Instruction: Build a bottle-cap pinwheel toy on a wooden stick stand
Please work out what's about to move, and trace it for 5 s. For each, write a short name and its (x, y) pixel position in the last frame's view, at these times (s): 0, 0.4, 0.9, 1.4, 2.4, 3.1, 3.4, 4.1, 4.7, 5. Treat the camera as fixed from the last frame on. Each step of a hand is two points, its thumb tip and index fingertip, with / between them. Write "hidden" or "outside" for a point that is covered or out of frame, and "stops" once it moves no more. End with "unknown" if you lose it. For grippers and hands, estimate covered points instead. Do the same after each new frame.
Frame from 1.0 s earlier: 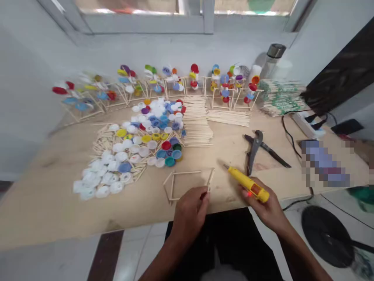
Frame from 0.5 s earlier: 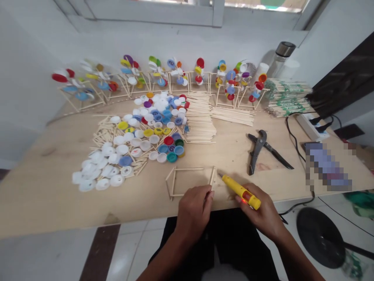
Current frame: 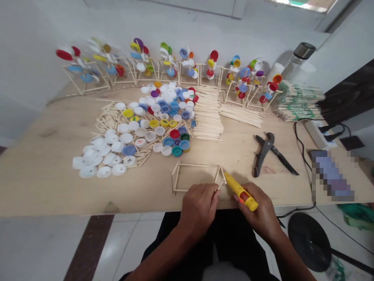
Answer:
yellow hot glue gun: (240, 191) (239, 192) (238, 192) (239, 191) (239, 192) (241, 193) (243, 193) (260, 186) (247, 212) (243, 209)
right hand: (237, 198)/(239, 196) (236, 197)/(236, 194) (235, 197)/(236, 195) (235, 196)/(236, 196) (236, 196)/(239, 198) (237, 197)/(239, 201) (238, 198)/(239, 200) (249, 191)/(248, 189) (241, 219)/(243, 218) (238, 217)/(238, 213)

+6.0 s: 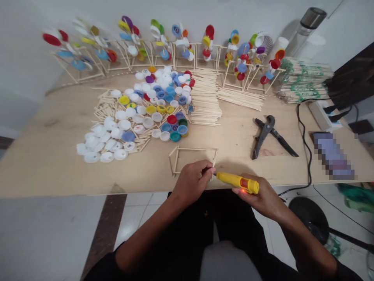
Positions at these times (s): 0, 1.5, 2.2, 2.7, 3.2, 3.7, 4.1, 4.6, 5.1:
yellow hot glue gun: (237, 182) (279, 144) (274, 147) stops
wooden stick stand frame: (188, 159) (188, 159) (188, 159) (188, 159) (189, 159) (191, 160) (194, 162) (195, 163) (195, 165)
left hand: (213, 170)/(212, 178) (215, 172)/(215, 178) (218, 173)/(219, 176) (205, 173)/(209, 173) (197, 176)/(199, 176) (202, 175)/(202, 179) (203, 177)/(204, 181) (206, 179)/(206, 182) (178, 159)/(181, 159)
right hand: (233, 189)/(242, 193) (278, 150)/(281, 146) (234, 173)/(230, 168) (224, 167)/(225, 172) (221, 168)/(221, 173) (220, 170)/(219, 174) (220, 170)/(219, 174) (218, 170)/(217, 173) (217, 171)/(215, 174)

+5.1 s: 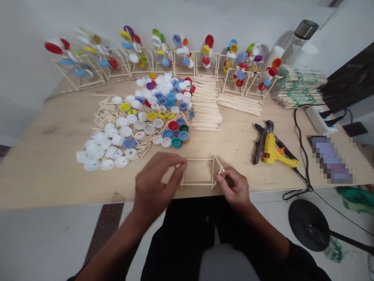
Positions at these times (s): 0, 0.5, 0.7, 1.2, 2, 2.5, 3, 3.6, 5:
left hand: (182, 167)/(185, 167) (196, 158)/(197, 160) (195, 159)/(196, 162) (198, 159)/(199, 162) (199, 159)/(201, 162) (196, 147)/(199, 150) (183, 179)/(182, 161) (188, 184)/(185, 161) (187, 185)/(184, 164)

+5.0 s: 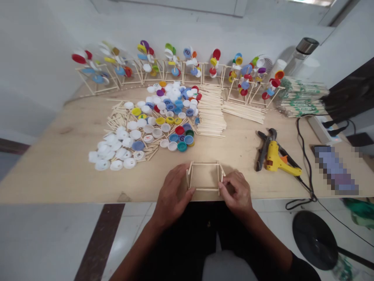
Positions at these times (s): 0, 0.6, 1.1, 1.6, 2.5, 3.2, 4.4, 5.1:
left hand: (191, 188)/(189, 168) (186, 187)/(187, 183) (186, 187)/(187, 185) (187, 186)/(187, 185) (186, 187)/(188, 185) (187, 187)/(187, 185) (187, 188)/(187, 185) (184, 188)/(185, 182)

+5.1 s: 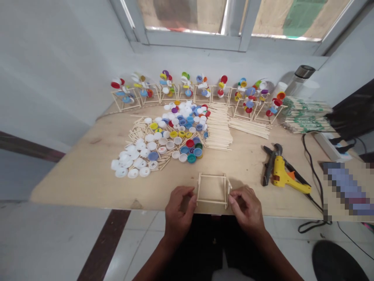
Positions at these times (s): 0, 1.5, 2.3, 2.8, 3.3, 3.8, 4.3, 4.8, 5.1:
left hand: (193, 198)/(194, 192) (213, 147)/(212, 149) (212, 147)/(210, 149) (213, 149)/(212, 150) (211, 148)/(210, 151) (188, 164)/(191, 166) (187, 190)/(190, 189) (191, 200)/(193, 191) (192, 199)/(193, 190)
right hand: (232, 198)/(232, 200) (241, 194)/(239, 197) (234, 156)/(231, 152) (230, 154)/(225, 148) (228, 154)/(224, 150) (231, 153)/(226, 150) (242, 181)/(238, 179) (236, 203)/(233, 197) (234, 204)/(231, 197)

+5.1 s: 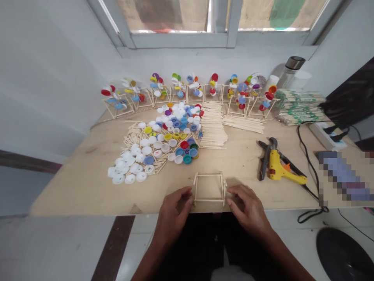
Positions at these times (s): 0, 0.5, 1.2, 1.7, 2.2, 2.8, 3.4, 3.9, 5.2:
wooden stick stand frame: (209, 188) (209, 188) (214, 186) (234, 164) (243, 139) stops
wooden stick triangle: (224, 187) (224, 187) (228, 185) (248, 167) (255, 141) stops
left hand: (189, 199)/(190, 190) (192, 198)/(193, 194) (197, 196)/(197, 195) (218, 165)/(219, 168) (229, 141)/(231, 140) (230, 140)/(231, 137) (227, 136)/(229, 129) (241, 176)/(254, 176) unknown
right hand: (231, 200)/(227, 194) (226, 199)/(226, 199) (231, 197)/(231, 200) (249, 174)/(248, 177) (256, 146)/(254, 148) (253, 143)/(252, 144) (275, 131)/(271, 128) (223, 204)/(216, 187) (214, 186)/(207, 178)

